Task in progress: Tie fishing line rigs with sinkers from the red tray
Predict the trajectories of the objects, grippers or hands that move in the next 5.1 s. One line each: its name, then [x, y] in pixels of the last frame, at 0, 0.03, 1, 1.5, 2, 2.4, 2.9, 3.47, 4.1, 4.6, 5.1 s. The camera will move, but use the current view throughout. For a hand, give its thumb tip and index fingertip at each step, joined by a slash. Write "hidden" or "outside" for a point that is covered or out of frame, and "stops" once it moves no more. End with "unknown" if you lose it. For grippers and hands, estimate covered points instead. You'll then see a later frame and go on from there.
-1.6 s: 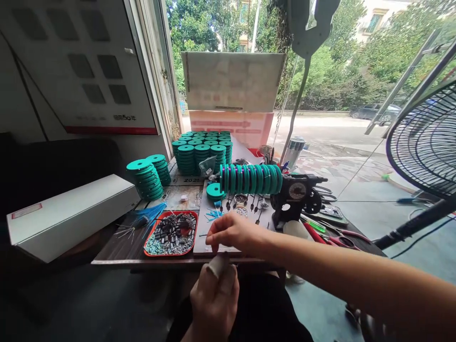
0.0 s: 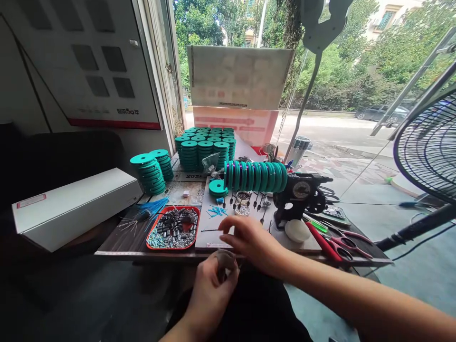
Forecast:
fishing line rig with small metal swivel: [237, 265] [237, 265] [240, 270] [242, 272] [242, 275] [242, 273] [242, 271] [240, 268] [237, 265] [241, 269] [240, 268]
left hand: [238, 265]/[238, 274] [240, 266]/[236, 272] [229, 270]/[237, 267] [241, 271]/[234, 271] [248, 278]/[240, 283] [230, 267]/[237, 266] [242, 274]/[234, 273] [240, 273]/[246, 277] [239, 271]/[232, 272] [245, 276]/[238, 277] [235, 272]/[242, 270]
right hand: [224, 244]/[222, 244] [229, 245]/[227, 246] [213, 238]/[217, 244] [249, 294]/[240, 292] [240, 315]/[250, 326] [210, 236]/[214, 239] [250, 297]/[241, 296] [230, 281]/[234, 285] [241, 263]/[236, 267] [248, 290]/[252, 300] [223, 263]/[229, 268]

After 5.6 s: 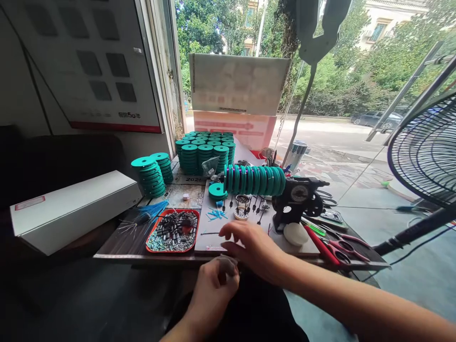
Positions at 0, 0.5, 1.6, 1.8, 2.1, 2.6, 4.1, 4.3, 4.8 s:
fishing line rig with small metal swivel: [238, 269] [245, 276] [257, 287] [257, 287] [258, 288] [258, 289] [263, 290] stops
left hand: [236, 272]/[235, 282] [245, 282]/[237, 280] [258, 286]/[254, 298] [254, 290]/[256, 304] [259, 288]/[250, 291] [260, 288]/[254, 295] [260, 293]/[257, 295] [258, 291]/[255, 291] [264, 290]/[258, 291]
right hand: [227, 253]/[226, 255] [250, 293]/[247, 297] [262, 323]/[266, 340] [255, 317]/[260, 331] [250, 288]/[248, 292] [264, 291]/[264, 306] [269, 287]/[266, 296] [272, 294]/[277, 302] [281, 287]/[288, 302]

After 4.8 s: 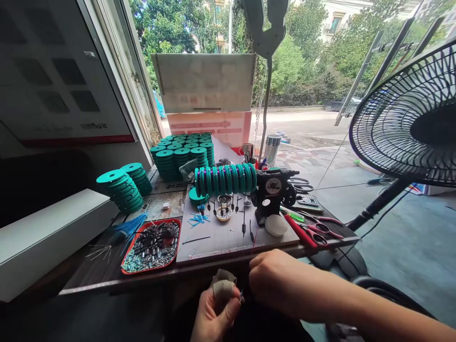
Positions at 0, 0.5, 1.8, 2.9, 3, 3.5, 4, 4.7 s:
fishing line rig with small metal swivel: [242, 297] hidden [237, 294] [234, 293] [235, 294] [234, 293] [240, 296] hidden
left hand: [242, 298]/[240, 299] [245, 297]/[243, 303] [233, 297]/[236, 297] [232, 290]/[234, 296] [233, 291]/[234, 296] [234, 293]/[236, 296] [238, 293]/[238, 300] [239, 290]/[242, 303]
right hand: [259, 290]/[267, 304] [254, 295]/[255, 300] [242, 302]/[242, 309] [243, 288]/[241, 293] [258, 281]/[249, 280] [244, 302]/[241, 308] [249, 295]/[254, 298] [246, 306]/[249, 302]

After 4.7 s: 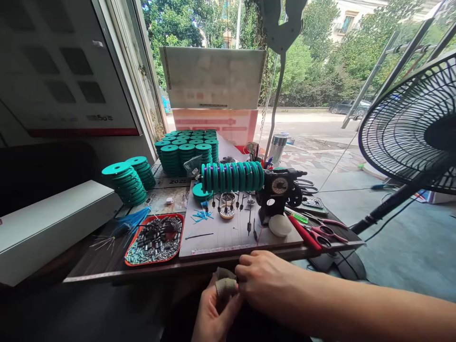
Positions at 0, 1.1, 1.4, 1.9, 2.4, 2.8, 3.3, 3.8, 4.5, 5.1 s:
left hand: [244, 287]/[245, 299] [246, 294]/[246, 301] [248, 301]/[248, 296] [243, 290]/[245, 297] [242, 284]/[241, 293] [244, 287]/[243, 297] [244, 289]/[243, 291] [242, 289]/[242, 291] [237, 294]/[238, 291] [242, 293]/[238, 292]
right hand: [249, 302]/[252, 299] [252, 304]/[252, 301] [250, 308]/[247, 301] [247, 296]/[249, 298] [247, 301]/[249, 295] [247, 289]/[246, 297] [249, 282]/[249, 293] [247, 283]/[247, 293] [234, 290]/[238, 297] [239, 288]/[240, 294]

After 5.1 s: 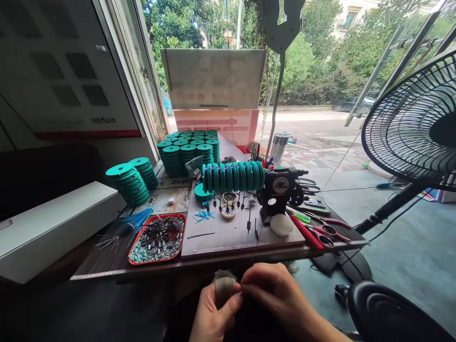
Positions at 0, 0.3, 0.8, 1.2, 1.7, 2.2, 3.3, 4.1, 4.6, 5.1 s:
fishing line rig with small metal swivel: [242, 293] [238, 293] [243, 295] [243, 296] [241, 291] [241, 288] [245, 290] [247, 291] [253, 297] [253, 296]
left hand: [243, 291]/[240, 290] [237, 288]/[237, 285] [245, 303]/[239, 291] [240, 311]/[239, 290] [244, 295]/[238, 290] [248, 292]/[244, 293] [248, 292]/[245, 288] [250, 292]/[247, 287] [255, 297]/[252, 294] [255, 298]/[251, 294]
right hand: [240, 286]/[242, 292] [240, 286]/[240, 294] [240, 291]/[243, 296] [240, 290]/[244, 296] [238, 287]/[243, 294] [238, 286]/[241, 291] [247, 305]/[240, 299] [246, 303]/[239, 308] [251, 305]/[251, 317] [259, 307]/[254, 304]

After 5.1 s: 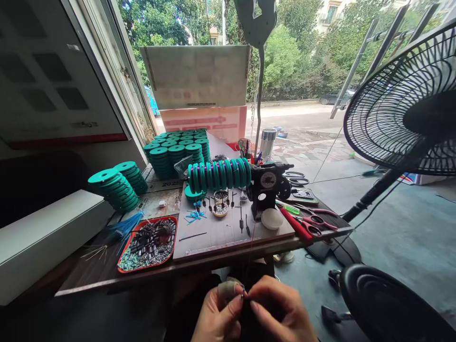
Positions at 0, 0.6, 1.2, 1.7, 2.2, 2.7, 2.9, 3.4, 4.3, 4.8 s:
fishing line rig with small metal swivel: [244, 294] [237, 293] [236, 299] [235, 298] [234, 293] [235, 294] [234, 298] hidden hidden [234, 289]
left hand: [244, 296]/[242, 293] [238, 296]/[239, 288] [242, 306]/[237, 293] [239, 304]/[234, 292] [237, 292]/[234, 293] [239, 294]/[234, 293] [240, 298]/[234, 295] [236, 303]/[232, 291] [237, 295]/[233, 300] [234, 291]/[235, 288]
right hand: [249, 304]/[246, 302] [236, 289]/[238, 297] [235, 291]/[237, 296] [233, 290]/[238, 296] [232, 291]/[232, 293] [235, 285]/[239, 294] [233, 288]/[239, 295] [230, 289]/[237, 296] [237, 293]/[243, 296] [237, 283]/[238, 289]

